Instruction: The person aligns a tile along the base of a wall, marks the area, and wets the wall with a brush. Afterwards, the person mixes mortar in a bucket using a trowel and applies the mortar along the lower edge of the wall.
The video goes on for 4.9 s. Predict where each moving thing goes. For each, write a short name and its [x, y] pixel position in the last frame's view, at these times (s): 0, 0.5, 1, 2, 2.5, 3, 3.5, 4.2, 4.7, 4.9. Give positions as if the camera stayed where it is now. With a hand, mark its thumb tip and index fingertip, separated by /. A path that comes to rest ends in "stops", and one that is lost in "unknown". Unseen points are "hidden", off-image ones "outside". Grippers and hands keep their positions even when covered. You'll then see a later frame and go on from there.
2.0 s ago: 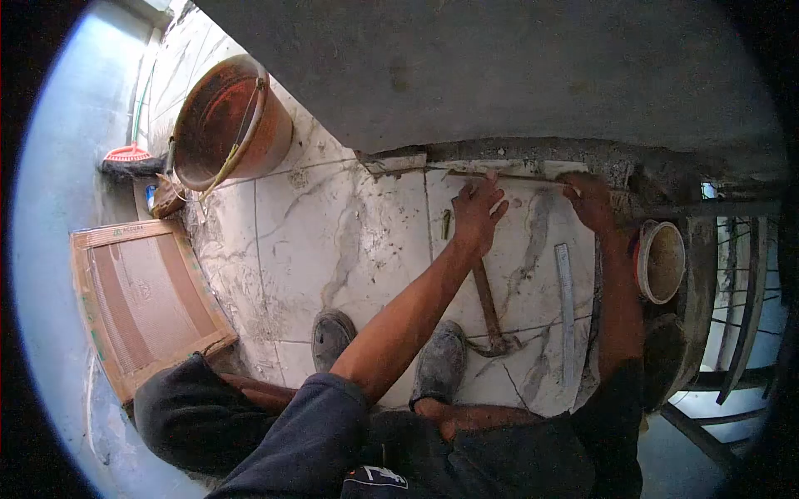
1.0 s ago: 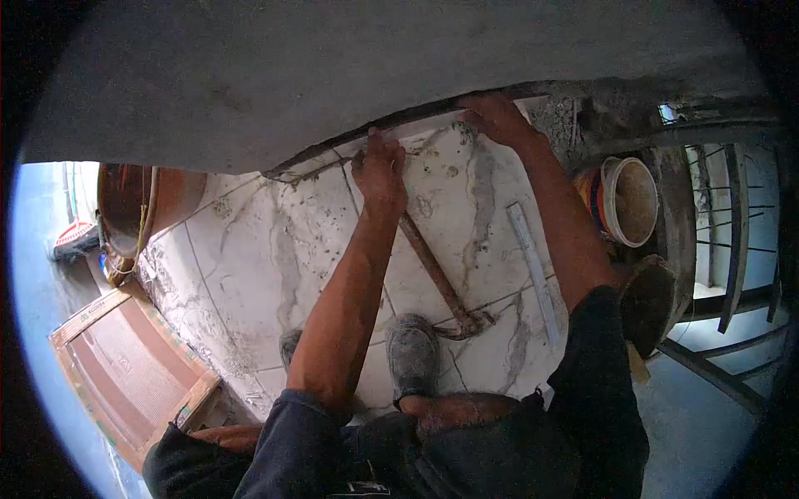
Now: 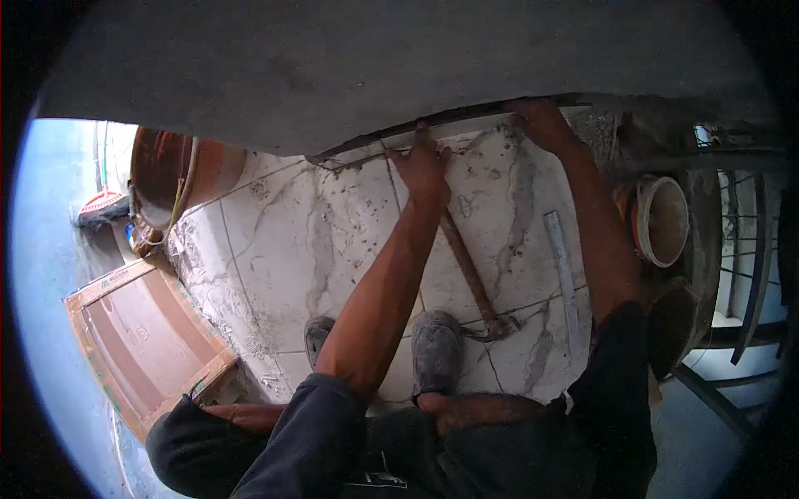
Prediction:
white marble-patterned tile strip: [472, 126] [476, 126] [487, 122] [492, 120] [480, 124] [480, 124] hidden hidden hidden hidden
left hand: [418, 133]/[417, 132] [423, 131]/[396, 143] [420, 129]/[396, 145] [421, 130]/[396, 142] [420, 169]/[423, 162] [252, 441]/[281, 435] unknown
right hand: [511, 118]/[506, 104] [523, 120]/[517, 101] [579, 109]/[580, 104] [580, 113]/[579, 102] [586, 152]/[590, 137] outside unknown

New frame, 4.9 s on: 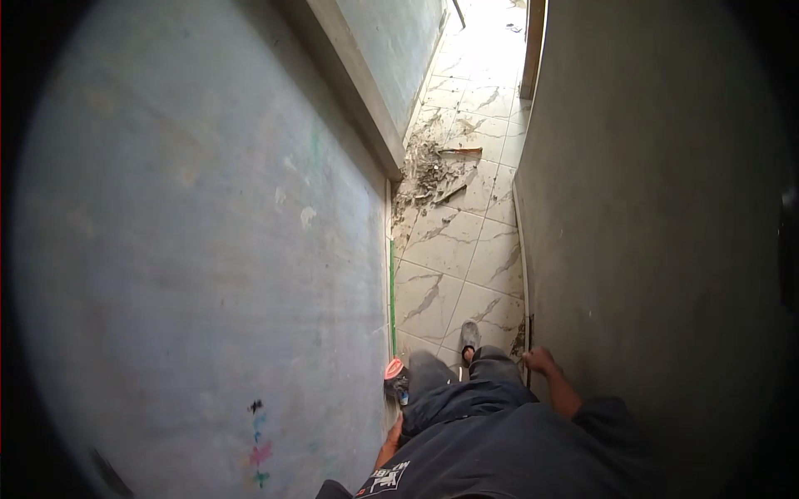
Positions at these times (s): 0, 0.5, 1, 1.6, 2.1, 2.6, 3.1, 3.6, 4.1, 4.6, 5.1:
orange mortar bucket with yellow handle: hidden hidden [630, 139] [630, 139] [630, 139] [630, 139] [632, 139] [635, 135] [636, 125] [595, 131] [567, 110]
left hand: [410, 415]/[408, 412] [405, 313]/[399, 312] [402, 114]/[403, 120] [465, 52]/[462, 57] [540, 43]/[544, 48] [630, 91]/[630, 94] [638, 127]/[638, 126] [650, 126]/[646, 128] [638, 98]/[643, 107] [607, 101]/[613, 112] [561, 77]/[570, 87]
right hand: [523, 354]/[531, 361] [520, 206]/[522, 212] [526, 164]/[526, 170] [514, 107]/[511, 113] [520, 84]/[514, 88] [586, 79]/[588, 84] [552, 51]/[548, 50] [562, 51]/[556, 51] [524, 61]/[522, 61] [466, 48]/[468, 47] [434, 75]/[438, 71]

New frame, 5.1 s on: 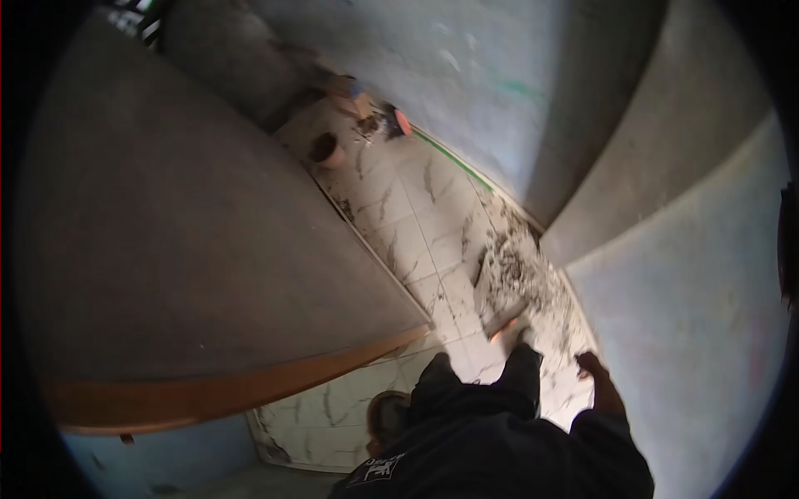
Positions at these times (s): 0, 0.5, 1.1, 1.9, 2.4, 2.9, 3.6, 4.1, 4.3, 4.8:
orange mortar bucket with yellow handle: [390, 415] [435, 401] hidden hidden [308, 136] [291, 107] [286, 101] [295, 117] [300, 128] [306, 127]
left hand: [389, 435]/[378, 430] [442, 417]/[432, 425] [352, 231]/[348, 239] [324, 144]/[323, 144] [289, 114]/[289, 113] [281, 83]/[282, 79] [270, 91]/[267, 90] [284, 104]/[282, 100] [290, 113]/[287, 111] [289, 116]/[290, 114]
right hand: [574, 358]/[574, 369] [547, 281]/[551, 286] [454, 174]/[452, 173] [329, 86]/[334, 86] [303, 87]/[305, 86] [306, 71]/[307, 71] [247, 89]/[249, 89] [242, 110]/[242, 109] [244, 121]/[244, 121] [250, 134]/[252, 136]

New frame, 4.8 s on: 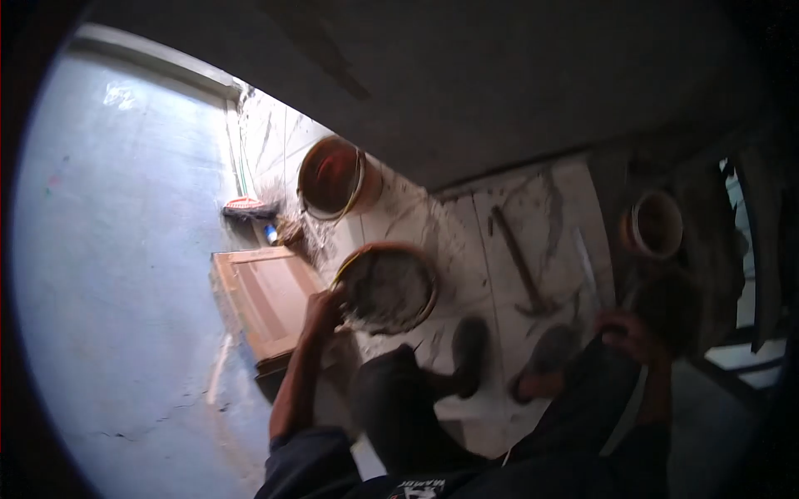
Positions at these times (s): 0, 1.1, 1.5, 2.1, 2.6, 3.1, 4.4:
red-handled paintbrush: hidden hidden [339, 182] [415, 240] [540, 232] [594, 239] [584, 246]
left hand: [339, 287]/[342, 300] [352, 194]/[353, 193] [337, 177]/[339, 179] [399, 249]/[402, 243] [543, 225]/[537, 227] [544, 175]/[549, 157] [546, 167]/[541, 164]
right hand: [606, 339]/[601, 331] [646, 401]/[646, 402] [635, 366]/[636, 371] [487, 271]/[480, 263] [544, 239]/[548, 224] [591, 246]/[596, 243] [582, 255]/[585, 256]

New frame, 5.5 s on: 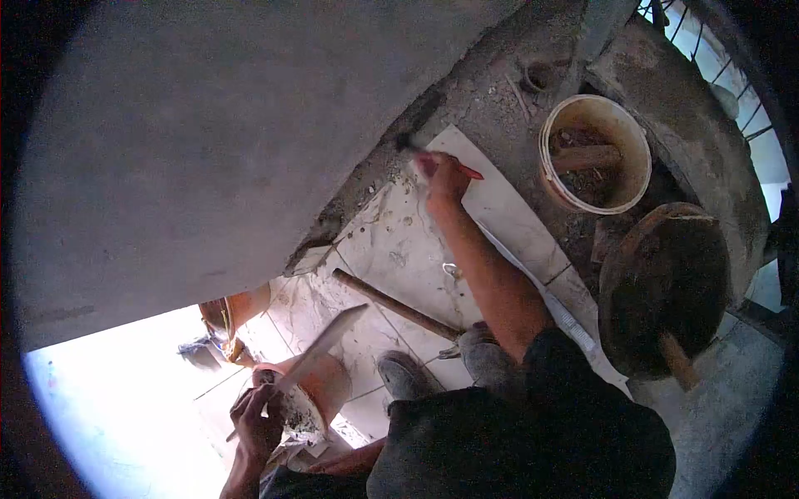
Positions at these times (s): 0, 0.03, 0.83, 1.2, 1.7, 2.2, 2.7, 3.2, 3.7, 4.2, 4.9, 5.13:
white marble-patterned tile strip: [297, 367] [295, 368] [253, 394] [236, 379] [197, 423] [212, 447] [207, 426] [208, 427] [217, 413] [220, 411] [251, 403] [267, 398]
red-handled paintbrush: [433, 160] [431, 165] [459, 143] [383, 210] [189, 328] [196, 320] [337, 252] [364, 230] [407, 186] [409, 185] [314, 277] [190, 343]
left hand: [274, 396]/[274, 392] [272, 400]/[271, 397] [233, 427]/[230, 422] [208, 431]/[204, 422] [179, 449]/[179, 446] [199, 463]/[197, 454] [192, 439]/[192, 434] [194, 437]/[196, 432] [202, 424]/[205, 420] [204, 422]/[208, 417] [222, 412]/[225, 409] [234, 410]/[237, 407]
right hand: [440, 154]/[434, 149] [437, 160]/[431, 155] [462, 130]/[446, 133] [378, 199]/[373, 203] [191, 334]/[192, 331] [200, 328]/[202, 320] [339, 244]/[336, 245] [365, 223]/[360, 228] [420, 176]/[409, 173] [411, 180]/[402, 174] [309, 277]/[305, 266] [193, 346]/[189, 344]

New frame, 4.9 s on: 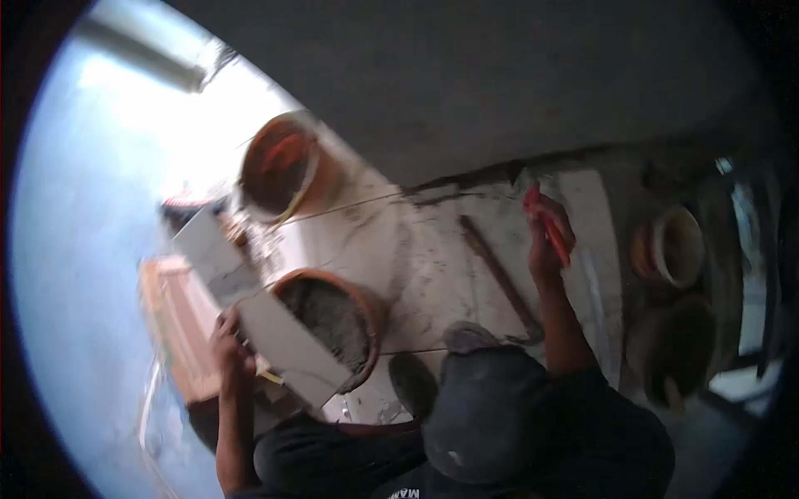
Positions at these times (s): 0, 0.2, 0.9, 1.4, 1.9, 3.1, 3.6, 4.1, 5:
white marble-patterned tile strip: [258, 312] [268, 316] [215, 329] [156, 362] [159, 372] hidden hidden hidden hidden
red-handled paintbrush: [539, 210] [291, 189] [268, 171] [408, 222] [570, 195] [496, 191] [594, 184] [520, 171] [252, 168]
left hand: [232, 309]/[236, 307] [247, 313]/[252, 310] [197, 332]/[203, 323] [138, 349]/[145, 352] [144, 326]/[151, 324] [221, 329]/[220, 327] [288, 451]/[296, 435] unknown
right hand: [533, 206]/[535, 196] [291, 194]/[286, 188] [263, 177]/[266, 170] [423, 221]/[418, 216] [579, 192]/[571, 183] [510, 183]/[502, 183] [593, 178]/[585, 173] unknown

